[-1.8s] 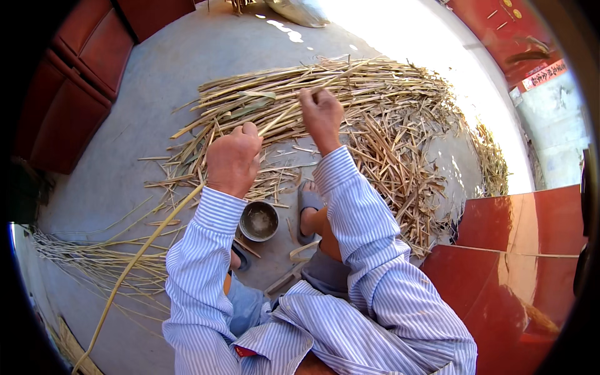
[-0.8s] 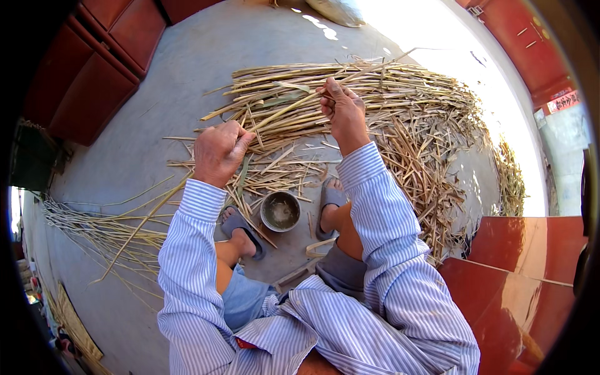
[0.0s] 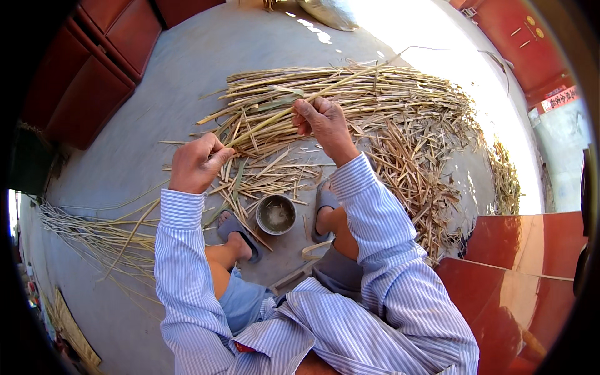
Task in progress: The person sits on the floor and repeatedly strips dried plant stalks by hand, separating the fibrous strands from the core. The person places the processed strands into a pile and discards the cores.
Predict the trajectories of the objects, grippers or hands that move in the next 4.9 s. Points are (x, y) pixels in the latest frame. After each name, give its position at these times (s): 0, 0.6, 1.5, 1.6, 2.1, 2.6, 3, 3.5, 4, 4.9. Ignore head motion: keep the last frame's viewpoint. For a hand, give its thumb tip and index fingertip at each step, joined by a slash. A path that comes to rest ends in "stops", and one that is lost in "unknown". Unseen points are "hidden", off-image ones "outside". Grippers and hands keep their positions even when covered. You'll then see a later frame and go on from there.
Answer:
thin dried reed stalk: (262, 125) (257, 139) (223, 128) (202, 138) (208, 146) (234, 122) (244, 122) (262, 120) (267, 115) (251, 122)
left hand: (231, 152)/(218, 153) (219, 175)/(205, 176) (190, 159)/(172, 169) (199, 150)/(180, 158) (244, 131)/(237, 131) (207, 142)/(201, 142) (235, 128)/(228, 129) (259, 128)/(251, 127) (267, 118)/(259, 118) (241, 126)/(234, 131)
right hand: (299, 101)/(295, 111) (326, 82)/(318, 85) (328, 90)/(322, 85) (327, 89)/(320, 85) (278, 105)/(272, 103) (312, 86)/(310, 90) (313, 90)/(306, 97) (298, 95)/(290, 91) (304, 92)/(299, 98) (356, 85)/(349, 84)

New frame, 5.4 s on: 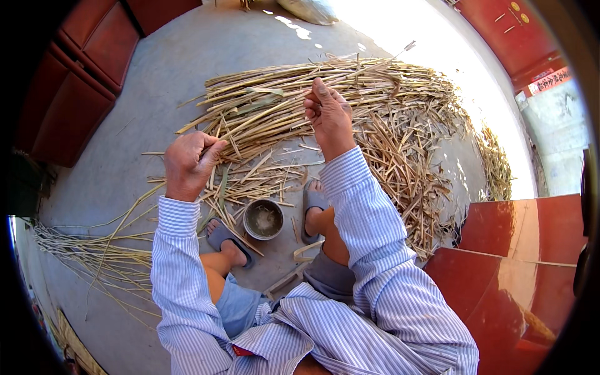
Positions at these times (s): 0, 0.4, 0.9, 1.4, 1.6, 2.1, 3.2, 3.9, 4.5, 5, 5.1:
thin dried reed stalk: (230, 133) (214, 145) (213, 143) (217, 141) (216, 142) (227, 125) (227, 158) (211, 162) (213, 165) (212, 177) (212, 177)
left hand: (221, 142)/(210, 145) (193, 158)/(186, 160) (194, 157)/(187, 159) (222, 144)/(216, 146) (251, 127)/(243, 128) (250, 122)/(241, 127) (265, 130)/(255, 131) (246, 145)/(238, 150) (251, 146)/(242, 147) (251, 158)/(240, 157) (251, 158)/(241, 157)
right hand: (321, 82)/(318, 88) (377, 83)/(374, 86) (342, 82)/(335, 85) (324, 86)/(318, 88) (311, 87)/(304, 90) (311, 88)/(303, 87) (283, 104)/(283, 111) (365, 83)/(358, 74) (330, 93)/(329, 101) (358, 103)/(354, 99) (350, 109)/(348, 105)

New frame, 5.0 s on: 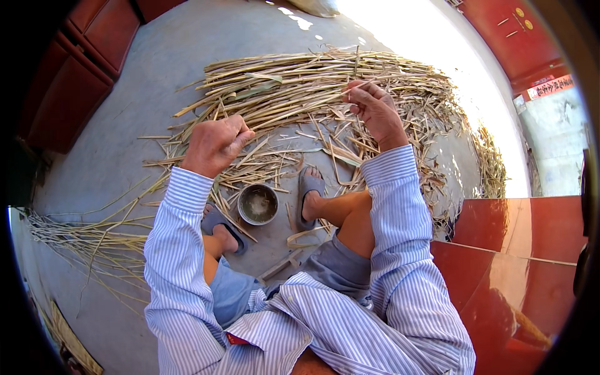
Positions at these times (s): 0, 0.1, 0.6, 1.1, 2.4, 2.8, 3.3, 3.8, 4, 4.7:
thin dried reed stalk: (211, 150) (211, 150) (217, 153) (153, 186) (113, 218) (79, 199) (113, 253) hidden hidden hidden
left hand: (250, 135)/(240, 134) (250, 135)/(240, 134) (252, 138)/(242, 138) (249, 137)/(237, 135) (97, 241)/(92, 233) (56, 229)/(53, 222) (132, 242)/(132, 239) (163, 195)/(157, 188) (227, 174)/(221, 164) (232, 182)/(231, 168)
right hand: (358, 87)/(354, 84) (350, 92)/(348, 89) (347, 103)/(351, 98) (312, 104)/(305, 97) (435, 115)/(426, 112) (387, 135)/(383, 139) (222, 170)/(223, 171) (284, 171)/(286, 174) (262, 163)/(266, 164) (286, 121)/(286, 116)

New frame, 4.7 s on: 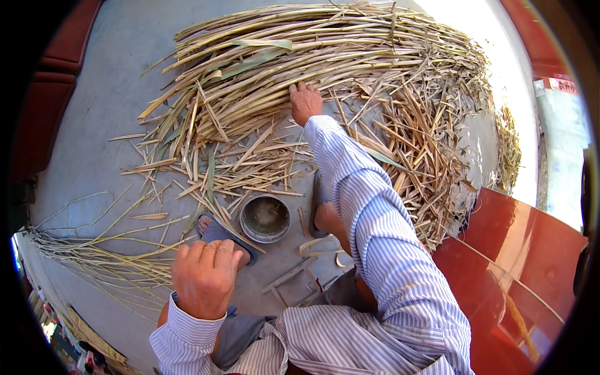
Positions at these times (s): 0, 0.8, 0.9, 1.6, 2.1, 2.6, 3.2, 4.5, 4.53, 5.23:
thick dried reed stalk: (314, 86) (314, 87) (317, 85) (354, 57) (391, 169) (358, 119) (401, 156) (438, 160) (432, 157) (383, 181)
left hand: (234, 258)/(228, 245) (232, 271)/(225, 252) (230, 274)/(222, 254) (209, 235)/(194, 218) (188, 242)/(167, 224) (120, 248)/(84, 222) (243, 215)/(198, 222) (163, 258)/(140, 244) (159, 255)/(137, 245) (183, 288)/(150, 303)
right hand: (297, 100)/(295, 92) (306, 82)/(309, 81) (310, 73)/(311, 75) (353, 50)/(349, 55) (388, 89)/(370, 100) (366, 87)/(350, 98) (368, 92)/(341, 84) (440, 87)/(421, 72) (438, 87)/(421, 74) (427, 87)/(423, 86)

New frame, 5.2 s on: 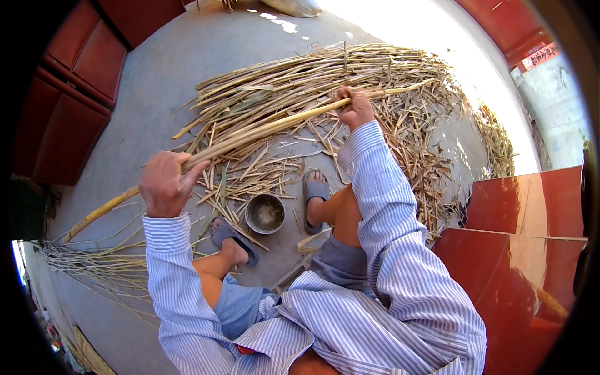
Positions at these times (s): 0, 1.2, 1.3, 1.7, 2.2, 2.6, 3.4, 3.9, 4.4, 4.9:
thick dried reed stalk: (300, 116) (251, 110) (252, 110) (265, 104) (262, 102) (257, 114) (251, 103) (254, 107) (250, 112) (258, 105)
left hand: (199, 164)/(181, 160) (225, 128)/(209, 126) (233, 125)/(216, 124) (225, 132)/(211, 129) (220, 129)/(202, 136) (185, 154)/(171, 161) (180, 154)/(173, 161) (234, 125)/(218, 129) (215, 140)/(206, 140) (222, 136)/(208, 134)
right hand: (349, 85)/(346, 85) (310, 82)/(299, 84) (312, 79)/(300, 81) (326, 75)/(318, 81) (332, 78)/(326, 79) (350, 83)/(340, 84) (321, 67)/(312, 66) (300, 75)/(293, 80) (326, 72)/(313, 75) (291, 78)/(285, 84)

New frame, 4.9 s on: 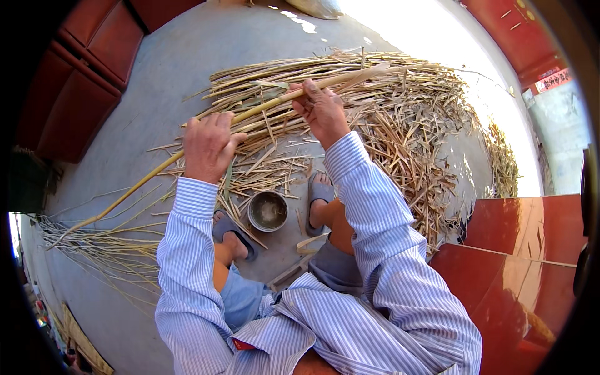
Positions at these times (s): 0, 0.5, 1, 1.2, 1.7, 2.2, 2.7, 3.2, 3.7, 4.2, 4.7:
thick dried reed stalk: (277, 101) (265, 115) (256, 107) (259, 112) (261, 117) (252, 121) (255, 126) (208, 158) (254, 117) (256, 105) (275, 110)
left hand: (237, 129)/(223, 125) (210, 151)/(199, 153) (210, 147)/(198, 148) (211, 149)/(199, 148) (223, 151)/(209, 148) (227, 148)/(211, 149) (175, 182)/(166, 179) (196, 174)/(186, 176) (222, 148)/(217, 149) (211, 150)/(205, 145) (196, 174)/(193, 171)
right hand: (313, 79)/(305, 84) (371, 75)/(358, 72) (345, 69)/(340, 75) (362, 77)/(354, 80) (324, 82)/(324, 95) (318, 80)/(317, 93) (328, 79)/(320, 86) (320, 81)/(310, 79) (272, 93)/(271, 98) (327, 75)/(321, 80) (344, 73)/(337, 68)

